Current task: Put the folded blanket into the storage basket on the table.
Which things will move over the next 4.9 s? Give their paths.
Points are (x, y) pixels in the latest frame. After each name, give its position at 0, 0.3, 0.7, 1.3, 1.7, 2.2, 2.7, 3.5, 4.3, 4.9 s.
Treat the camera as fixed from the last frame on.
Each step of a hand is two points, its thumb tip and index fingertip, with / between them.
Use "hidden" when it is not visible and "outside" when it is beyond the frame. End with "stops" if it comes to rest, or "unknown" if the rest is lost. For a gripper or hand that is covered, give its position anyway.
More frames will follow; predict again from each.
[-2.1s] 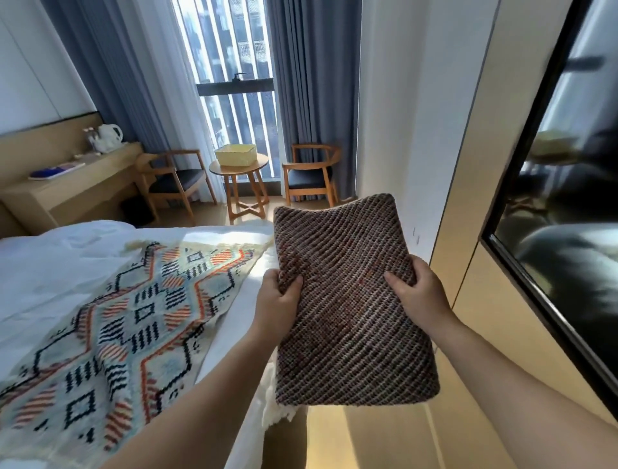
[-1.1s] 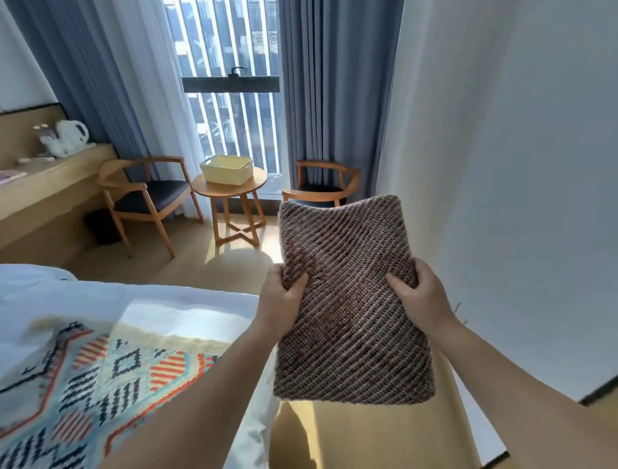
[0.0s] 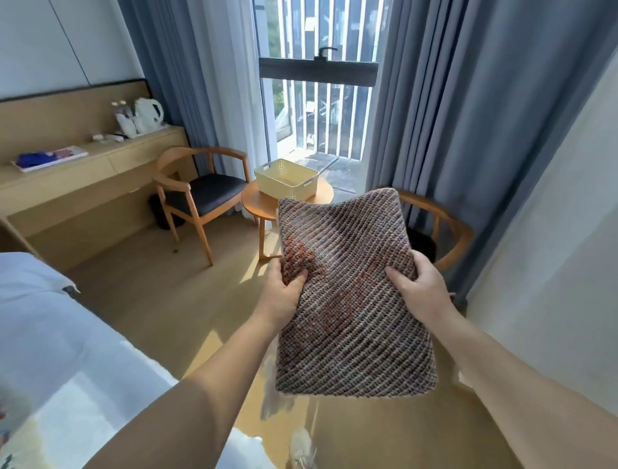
folded brown woven blanket: (350, 295) (326, 224) (312, 177) (305, 133) (296, 125) (296, 119) (289, 128) (288, 171) (286, 184) (284, 185)
left hand: (306, 267)/(299, 258) (294, 203)/(287, 198) (289, 160)/(285, 157) (286, 122)/(282, 120) (280, 114)/(277, 113) (281, 112)/(277, 112) (276, 134)/(272, 134) (278, 179)/(271, 170) (297, 193)/(290, 185) (291, 198)/(290, 197)
right hand: (385, 265)/(390, 250) (350, 202)/(356, 193) (334, 162)/(338, 156) (321, 124)/(323, 120) (310, 117)/(312, 113) (308, 112)/(309, 109) (298, 125)/(299, 123) (294, 171)/(289, 166) (299, 183)/(299, 179) (310, 187)/(309, 191)

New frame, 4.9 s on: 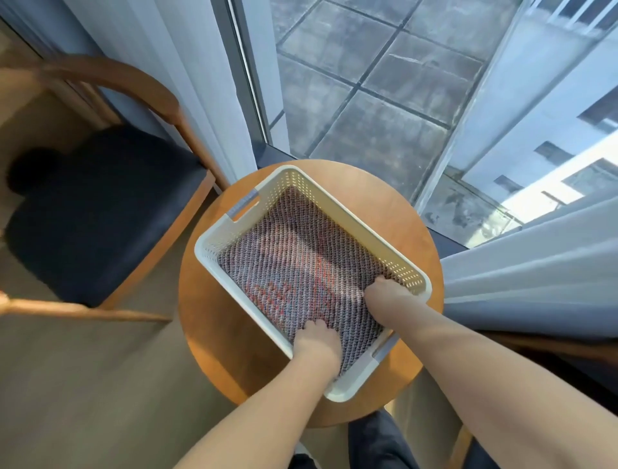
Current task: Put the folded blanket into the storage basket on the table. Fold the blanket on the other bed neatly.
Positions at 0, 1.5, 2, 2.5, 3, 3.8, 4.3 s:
folded brown woven blanket: (301, 273) outside hidden hidden hidden hidden hidden

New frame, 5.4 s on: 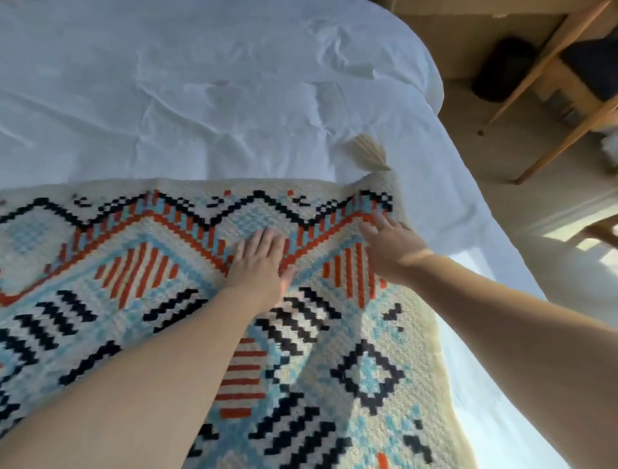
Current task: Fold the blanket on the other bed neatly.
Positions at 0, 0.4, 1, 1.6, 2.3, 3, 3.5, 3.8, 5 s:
geometric patterned blanket with tassels: (145, 338) (145, 338) (150, 334) (127, 366) (126, 453) outside (153, 459) (160, 439) (160, 439)
left hand: (295, 263)/(281, 228) (291, 263)/(276, 233) (238, 200)/(240, 157) (172, 242)/(183, 247) outside/(110, 444) outside outside outside outside
right hand: (371, 243)/(357, 213) (373, 208)/(368, 188) (424, 225)/(427, 226) (448, 255)/(460, 258) (555, 442)/(570, 458) outside outside outside outside

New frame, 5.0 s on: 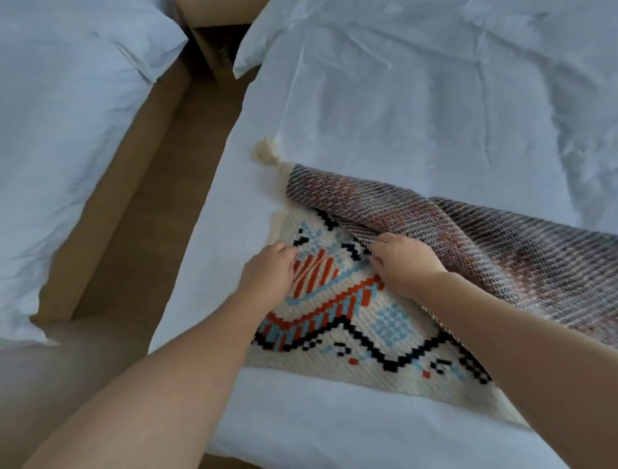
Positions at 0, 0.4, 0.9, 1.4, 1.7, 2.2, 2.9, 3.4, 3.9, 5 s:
geometric patterned blanket with tassels: (492, 280) (468, 286) (488, 291) (471, 285) (475, 298) (465, 311) (492, 323) (502, 336) (492, 333) (443, 314)
left hand: (290, 258)/(296, 248) (313, 226)/(325, 216) (306, 211)/(320, 202) (261, 247)/(266, 243) (226, 302)/(240, 293) (219, 355)/(242, 332) (342, 370)/(359, 355) (337, 366)/(353, 359) (284, 288)/(283, 275) (255, 194)/(253, 187)
right hand: (369, 249)/(370, 252) (362, 228)/(359, 227) (348, 226)/(352, 221) (353, 266)/(346, 256) (348, 340)/(330, 324) (406, 382)/(401, 338) (519, 411)/(530, 386) outside/(612, 461) (447, 364)/(450, 350) (239, 341)/(243, 305)

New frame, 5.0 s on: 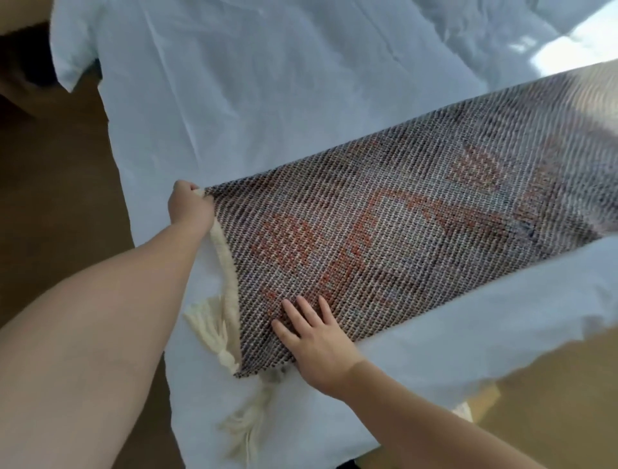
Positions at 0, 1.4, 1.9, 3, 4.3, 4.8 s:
geometric patterned blanket with tassels: (454, 203) (435, 211) (532, 174) outside outside outside
left hand: (206, 195)/(197, 189) (232, 198)/(205, 182) (260, 112)/(266, 98) outside outside outside
right hand: (294, 349)/(273, 313) (290, 365)/(276, 323) (454, 313)/(415, 246) unknown

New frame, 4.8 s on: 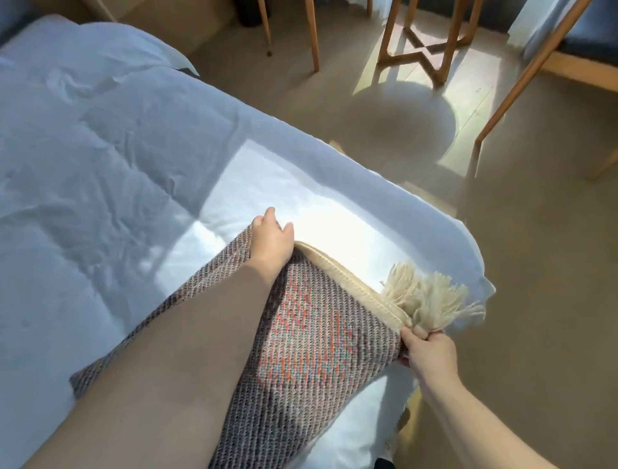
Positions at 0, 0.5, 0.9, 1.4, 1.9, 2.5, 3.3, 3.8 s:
geometric patterned blanket with tassels: (275, 353) (247, 364) (235, 368) (245, 367) (228, 364) (207, 366) (190, 377) (204, 371)
left hand: (284, 222)/(272, 206) (238, 270)/(220, 256) (175, 317)/(160, 316) (110, 357)/(109, 367) (70, 381)/(77, 381) (136, 416)/(72, 416) (77, 384)/(77, 364) (106, 319)/(104, 302)
right hand: (400, 327)/(400, 327) (370, 328)/(388, 337) (359, 285)/(384, 281) (273, 224)/(273, 214) (244, 205)/(242, 205) (171, 416)/(177, 364) outside outside/(190, 412)

